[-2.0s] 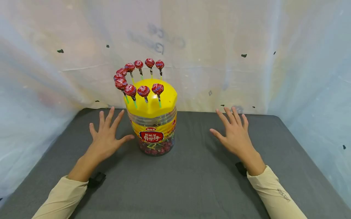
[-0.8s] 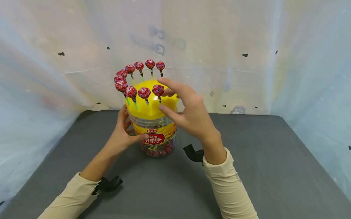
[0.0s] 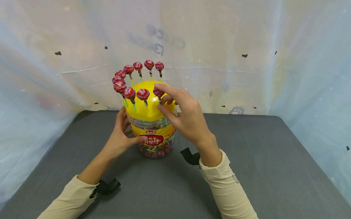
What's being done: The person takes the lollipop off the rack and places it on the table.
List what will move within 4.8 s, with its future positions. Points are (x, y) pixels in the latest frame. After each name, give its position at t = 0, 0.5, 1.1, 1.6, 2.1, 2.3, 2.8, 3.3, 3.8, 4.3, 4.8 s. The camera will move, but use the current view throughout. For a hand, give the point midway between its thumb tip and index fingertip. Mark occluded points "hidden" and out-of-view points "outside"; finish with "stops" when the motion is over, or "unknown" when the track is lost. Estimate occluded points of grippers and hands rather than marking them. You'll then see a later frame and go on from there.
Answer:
red lollipop with green stick: (159, 94) (164, 88) (179, 98) (186, 101) (189, 102) (188, 103) (188, 107) (188, 110) (188, 113) (187, 119) (186, 125)
right hand: (155, 97) (160, 91) (174, 100) (182, 104) (184, 104) (184, 106) (183, 108) (184, 111) (184, 114) (182, 120) (182, 126)

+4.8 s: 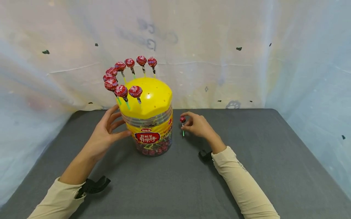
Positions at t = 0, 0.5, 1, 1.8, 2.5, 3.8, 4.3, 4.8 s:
red lollipop with green stick: (183, 122) (182, 127) (182, 128) (183, 126) (182, 127) (181, 133) stops
right hand: (178, 123) (178, 127) (178, 129) (179, 129) (180, 128) (179, 119) (178, 103) (151, 99)

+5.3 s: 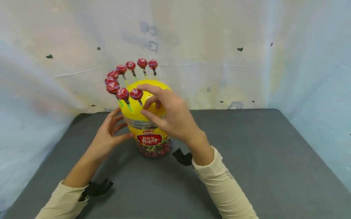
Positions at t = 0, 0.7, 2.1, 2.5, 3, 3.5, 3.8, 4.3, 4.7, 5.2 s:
red lollipop with yellow stick: (137, 96) (138, 96) (144, 92) (154, 96) (166, 105) (185, 108) (186, 108) (189, 109) (191, 112) (191, 118)
right hand: (137, 101) (134, 101) (141, 95) (151, 100) (163, 108) (181, 110) (183, 110) (185, 110) (187, 114) (187, 120)

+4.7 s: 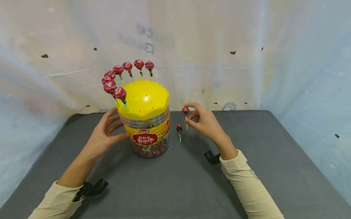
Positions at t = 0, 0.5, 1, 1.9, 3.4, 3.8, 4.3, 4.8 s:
red lollipop with yellow stick: (186, 113) (185, 119) (187, 122) (187, 129) (184, 130) (185, 130) (180, 136) (180, 136)
right hand: (182, 114) (183, 120) (184, 124) (184, 130) (183, 130) (183, 130) (182, 122) (166, 120)

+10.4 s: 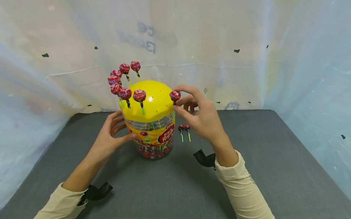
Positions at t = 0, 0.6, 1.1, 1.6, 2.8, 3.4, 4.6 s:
red lollipop with green stick: (175, 98) (189, 100) (190, 105) (193, 117) (195, 125) (196, 127) (194, 129)
right hand: (173, 100) (186, 101) (188, 107) (189, 118) (192, 126) stops

